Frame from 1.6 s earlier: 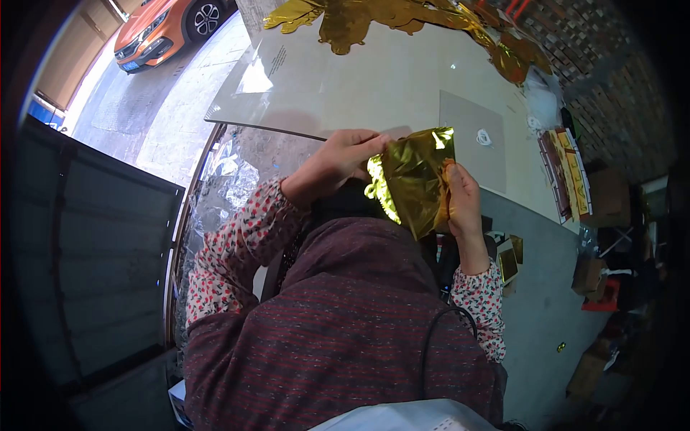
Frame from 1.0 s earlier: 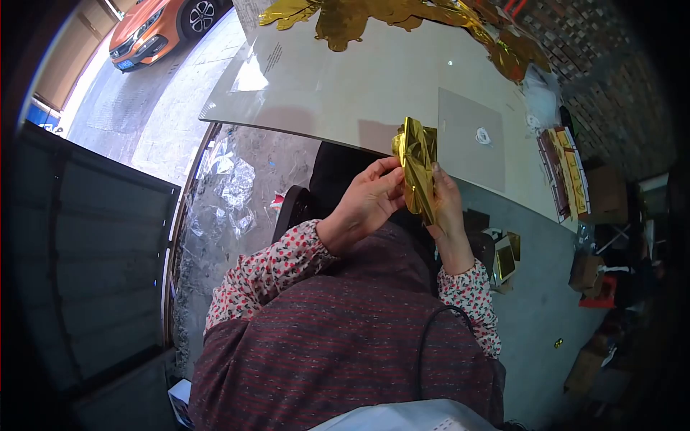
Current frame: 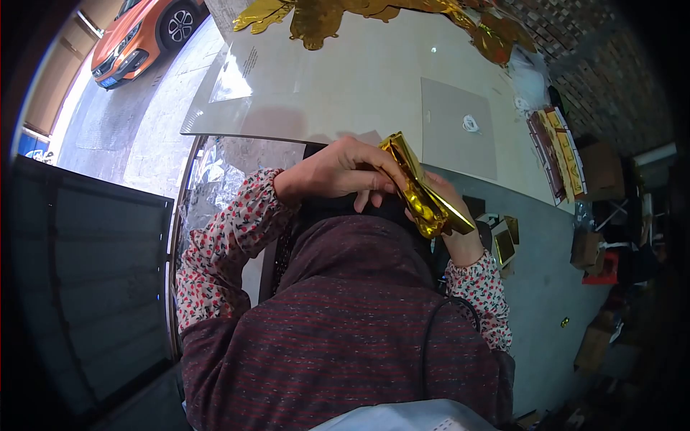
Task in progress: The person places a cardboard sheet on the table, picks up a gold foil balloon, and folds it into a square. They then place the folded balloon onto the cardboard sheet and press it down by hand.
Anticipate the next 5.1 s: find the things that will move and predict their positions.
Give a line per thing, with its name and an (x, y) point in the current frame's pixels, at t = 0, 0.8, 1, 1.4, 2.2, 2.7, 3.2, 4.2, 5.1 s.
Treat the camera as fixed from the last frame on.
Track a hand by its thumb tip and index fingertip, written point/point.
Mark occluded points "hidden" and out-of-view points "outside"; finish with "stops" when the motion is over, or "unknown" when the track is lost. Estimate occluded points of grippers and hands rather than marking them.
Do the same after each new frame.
folded gold foil balloon: (422, 191) (392, 170) (388, 170) (389, 171) (491, 123) (462, 123) (465, 120) (464, 123) (459, 125)
left hand: (385, 185)/(401, 185) (382, 157)/(374, 126) (386, 171)/(381, 145) (388, 175)/(374, 147) (484, 96)/(485, 111) (451, 107)/(445, 86) (468, 143)/(468, 97) (463, 155)/(465, 103) unknown
right hand: (422, 167)/(398, 171) (411, 161)/(389, 164) (410, 162)/(390, 160) (409, 162)/(392, 163) (505, 121)/(494, 133) (485, 117)/(486, 127) (484, 119)/(486, 130) (462, 138)/(479, 109) (458, 139)/(478, 110)

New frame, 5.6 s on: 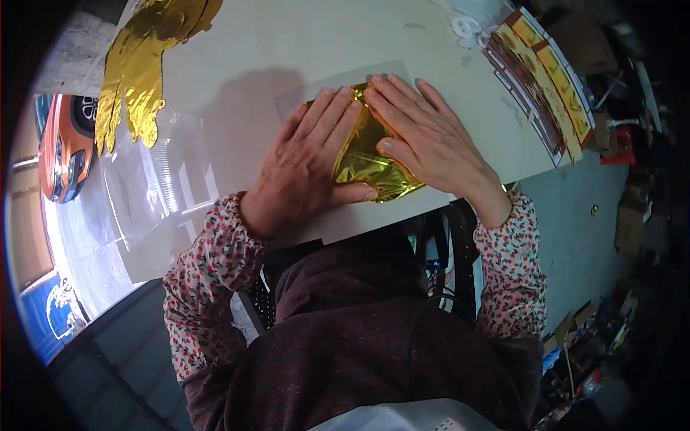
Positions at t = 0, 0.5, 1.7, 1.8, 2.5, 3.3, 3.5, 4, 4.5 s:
left hand: (368, 189)/(356, 102) (395, 170)/(395, 90) (384, 165)/(403, 126) (384, 165)/(404, 126) (395, 182)/(408, 128) stops
right hand: (382, 141)/(376, 90) (383, 143)/(379, 91) (392, 238)/(401, 199) (392, 238)/(401, 197) (389, 233)/(405, 186) (387, 233)/(404, 185) (384, 232)/(399, 184) (376, 264)/(375, 210) (362, 250)/(369, 196)

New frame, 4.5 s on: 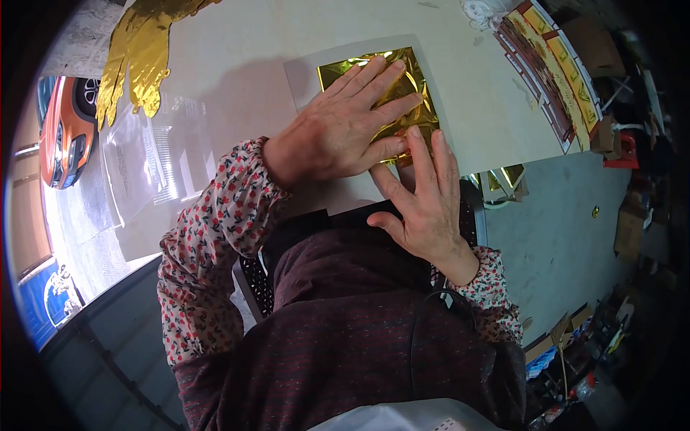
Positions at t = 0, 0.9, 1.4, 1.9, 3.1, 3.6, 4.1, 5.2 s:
left hand: (399, 143)/(414, 95) (395, 139)/(415, 96) (386, 138)/(416, 96) (395, 141)/(417, 97) (402, 152)/(420, 100) (397, 154)/(421, 100) (400, 149)/(417, 101) (398, 144)/(417, 101)
right hand: (363, 220)/(373, 162) (363, 211)/(374, 158) (365, 222)/(368, 167) (363, 211)/(374, 158) (396, 213)/(407, 160) (434, 193)/(438, 155) (431, 174)/(424, 151) (430, 177)/(422, 158)

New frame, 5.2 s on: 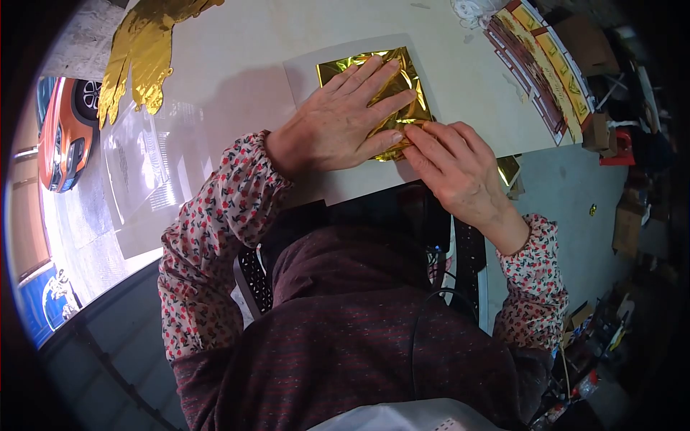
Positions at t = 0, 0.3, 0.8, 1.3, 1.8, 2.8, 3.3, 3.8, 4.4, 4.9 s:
right hand: (425, 166)/(417, 146) (424, 167)/(416, 149) (427, 166)/(421, 148) (424, 165)/(419, 148) (426, 161)/(420, 147) (424, 154)/(421, 141) (419, 158)/(419, 148) (421, 157)/(419, 147) (416, 156)/(403, 132) (415, 158)/(413, 145)

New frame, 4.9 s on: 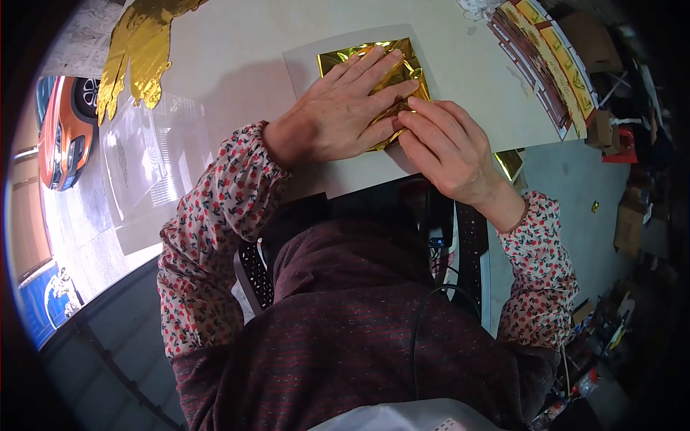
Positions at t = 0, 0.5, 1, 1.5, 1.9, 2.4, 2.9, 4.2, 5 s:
folded gold foil balloon: (377, 97) (376, 97) (378, 96) (379, 94) (380, 94) (382, 92) stops
left hand: (390, 121)/(412, 81) (389, 122)/(412, 81) (390, 122)/(412, 83) (398, 127)/(409, 84) (399, 136)/(413, 84) (396, 143)/(420, 85) (403, 139)/(430, 84) (408, 137)/(431, 85) (401, 139)/(424, 84)
right hand: (414, 148)/(411, 135) (415, 153)/(405, 138) (411, 148)/(393, 121) (391, 178)/(406, 136) (395, 192)/(410, 144) (412, 186)/(418, 141) (413, 183)/(429, 136) (405, 187)/(420, 135) (423, 173)/(430, 125)

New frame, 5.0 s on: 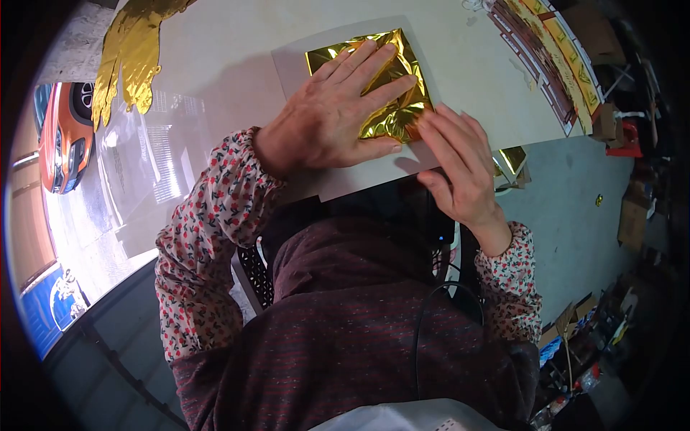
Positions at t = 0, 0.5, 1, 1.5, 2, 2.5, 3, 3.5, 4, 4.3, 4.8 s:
folded gold foil balloon: (371, 88) (366, 91) (371, 89) (369, 87) (363, 86) (357, 90) (346, 84) (348, 92) (349, 88) stops
left hand: (390, 138)/(413, 79) (373, 136)/(410, 73) (363, 145)/(399, 86) (354, 173)/(365, 145) (383, 205)/(376, 138) (369, 197)/(380, 146) (372, 195)/(380, 151) (374, 193)/(382, 150) (373, 194)/(380, 148) (366, 194)/(378, 147) (376, 199)/(379, 151)
right hand: (413, 176)/(420, 124) (392, 184)/(397, 125) (396, 180)/(400, 123) (388, 189)/(395, 123) (384, 190)/(388, 123) (384, 192)/(387, 128) (361, 92)/(339, 40) (336, 102)/(324, 42) (360, 17)/(357, 14) (341, 32)/(348, 24) (361, 102)/(353, 46)

